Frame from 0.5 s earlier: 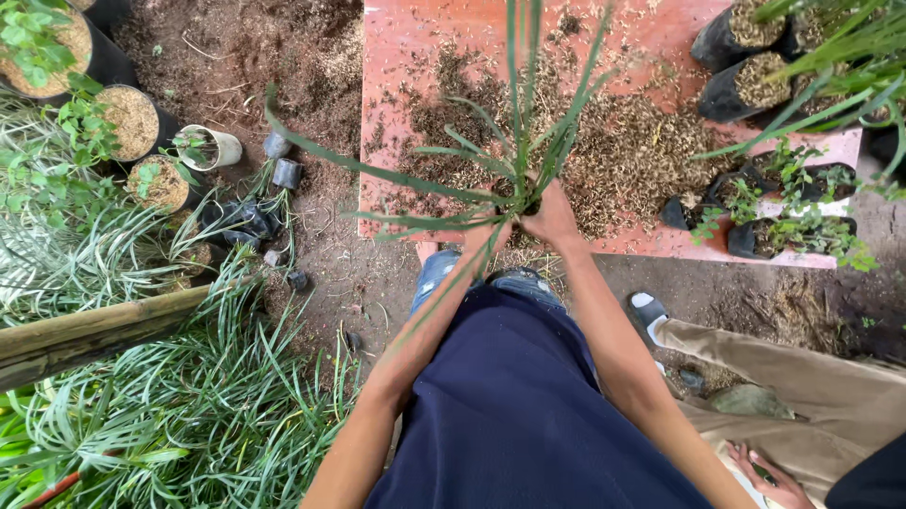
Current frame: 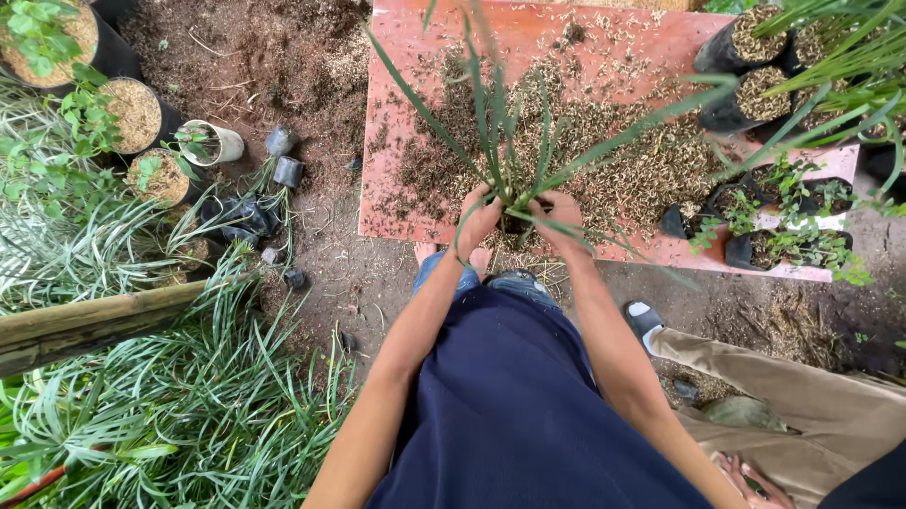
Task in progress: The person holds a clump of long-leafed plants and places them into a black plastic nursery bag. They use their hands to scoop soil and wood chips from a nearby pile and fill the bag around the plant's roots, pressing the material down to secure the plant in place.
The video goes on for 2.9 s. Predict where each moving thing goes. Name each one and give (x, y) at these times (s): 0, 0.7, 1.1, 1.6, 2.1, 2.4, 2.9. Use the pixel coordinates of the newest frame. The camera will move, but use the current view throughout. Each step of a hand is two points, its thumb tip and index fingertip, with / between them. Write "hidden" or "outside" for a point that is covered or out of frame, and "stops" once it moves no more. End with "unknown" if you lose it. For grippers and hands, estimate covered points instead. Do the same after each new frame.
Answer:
right hand: (526, 205)/(529, 208) (534, 184)/(538, 202) (523, 197)/(526, 201) (509, 188)/(515, 201) (507, 199)/(519, 211) (499, 199)/(514, 209) (519, 194)/(522, 193)

